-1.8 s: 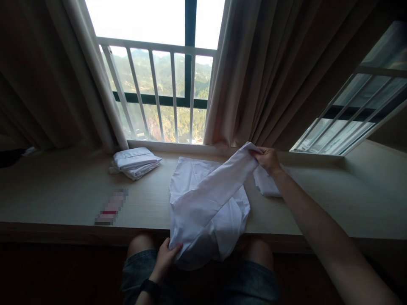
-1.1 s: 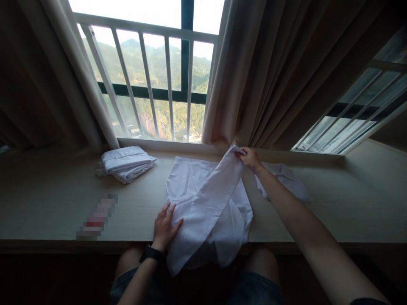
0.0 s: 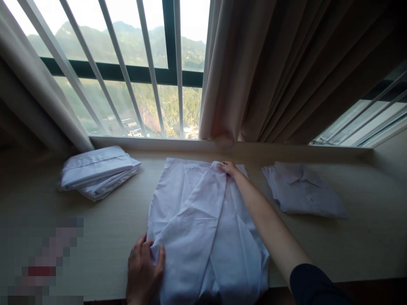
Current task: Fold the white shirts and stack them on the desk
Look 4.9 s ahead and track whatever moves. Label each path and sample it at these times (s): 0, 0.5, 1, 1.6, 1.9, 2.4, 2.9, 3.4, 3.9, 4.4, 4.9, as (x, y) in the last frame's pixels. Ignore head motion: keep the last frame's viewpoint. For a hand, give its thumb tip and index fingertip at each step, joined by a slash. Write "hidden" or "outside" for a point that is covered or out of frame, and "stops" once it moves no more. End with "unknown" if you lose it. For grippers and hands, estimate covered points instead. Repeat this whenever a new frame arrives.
white long-sleeved shirt: (205, 230) (205, 229) (206, 235) (210, 240) (211, 247) (208, 239) (205, 242) (205, 243) (202, 238) (203, 235) (205, 236)
left hand: (161, 247)/(154, 242) (159, 248)/(153, 242) (158, 249)/(153, 237) outside outside outside outside outside outside/(157, 299) outside/(156, 301) outside/(151, 299)

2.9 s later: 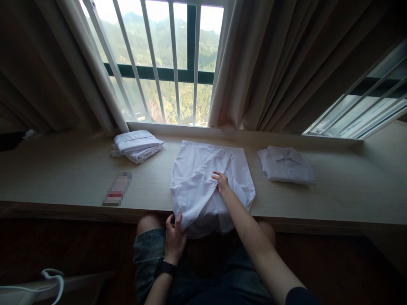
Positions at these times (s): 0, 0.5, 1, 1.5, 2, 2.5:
right hand: (211, 178)/(211, 173) (222, 166)/(223, 160) (231, 151)/(233, 148) (230, 151)/(232, 148) (258, 205)/(259, 203) (245, 195)/(250, 191)

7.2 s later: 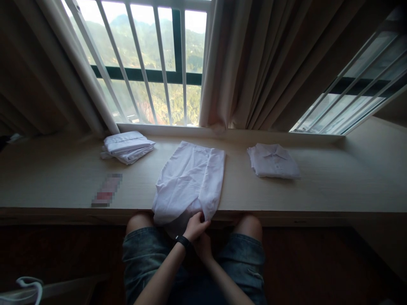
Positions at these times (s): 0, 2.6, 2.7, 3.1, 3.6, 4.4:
white long-sleeved shirt: (191, 185) (210, 187) (210, 183) (196, 178) (195, 186) (202, 187)
left hand: (208, 220)/(207, 219) (162, 178)/(162, 166) (161, 169)/(164, 158) (145, 175)/(150, 170) (141, 193)/(140, 197) (154, 166)/(155, 164)

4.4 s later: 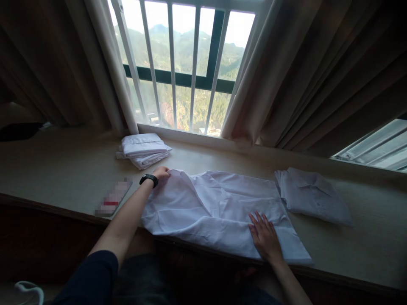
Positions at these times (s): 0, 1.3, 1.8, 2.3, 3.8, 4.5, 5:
white long-sleeved shirt: (219, 212) (214, 209) (214, 205) (212, 208) (214, 207) stops
left hand: (168, 175)/(169, 172) (173, 224)/(166, 230) (170, 221)/(166, 225) (197, 223)/(192, 226) (187, 216)/(181, 221) (175, 210)/(172, 212) (172, 210)/(174, 201)
right hand: (251, 226)/(249, 214) (266, 231)/(269, 227) (281, 216)/(284, 215) unknown

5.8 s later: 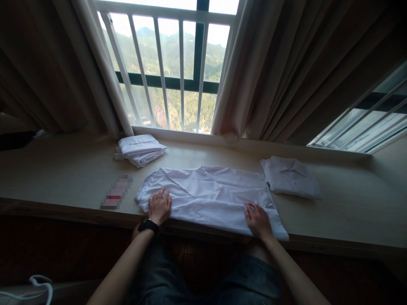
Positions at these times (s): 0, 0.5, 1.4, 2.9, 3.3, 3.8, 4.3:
white long-sleeved shirt: (210, 198) (206, 192) (204, 194) (202, 186) stops
left hand: (171, 199)/(172, 191) (182, 196)/(184, 189) (169, 167)/(169, 167) (175, 172)/(180, 171) (172, 175)/(177, 172) (198, 183)/(199, 180) (202, 199)/(203, 185)
right hand: (246, 211)/(245, 204) (240, 200)/(239, 195) (195, 166)/(193, 162) (231, 185)/(232, 186) (235, 185)/(235, 189) (251, 190)/(251, 191) (254, 214)/(254, 217)

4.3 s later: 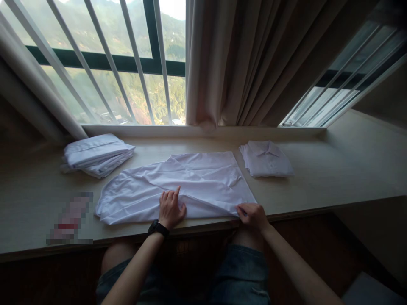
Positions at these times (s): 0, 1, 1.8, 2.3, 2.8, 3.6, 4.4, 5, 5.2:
left hand: (182, 204)/(181, 188) (183, 215)/(186, 211) (186, 213)/(188, 209) (186, 218)/(188, 212) (183, 210)/(179, 212) unknown
right hand: (238, 208)/(238, 209) (233, 211)/(231, 208) (261, 229)/(263, 220) (272, 232)/(273, 227) (272, 209)/(271, 204) (244, 199)/(245, 194) (217, 212)/(213, 200) (224, 159)/(219, 151) (225, 161)/(221, 156)

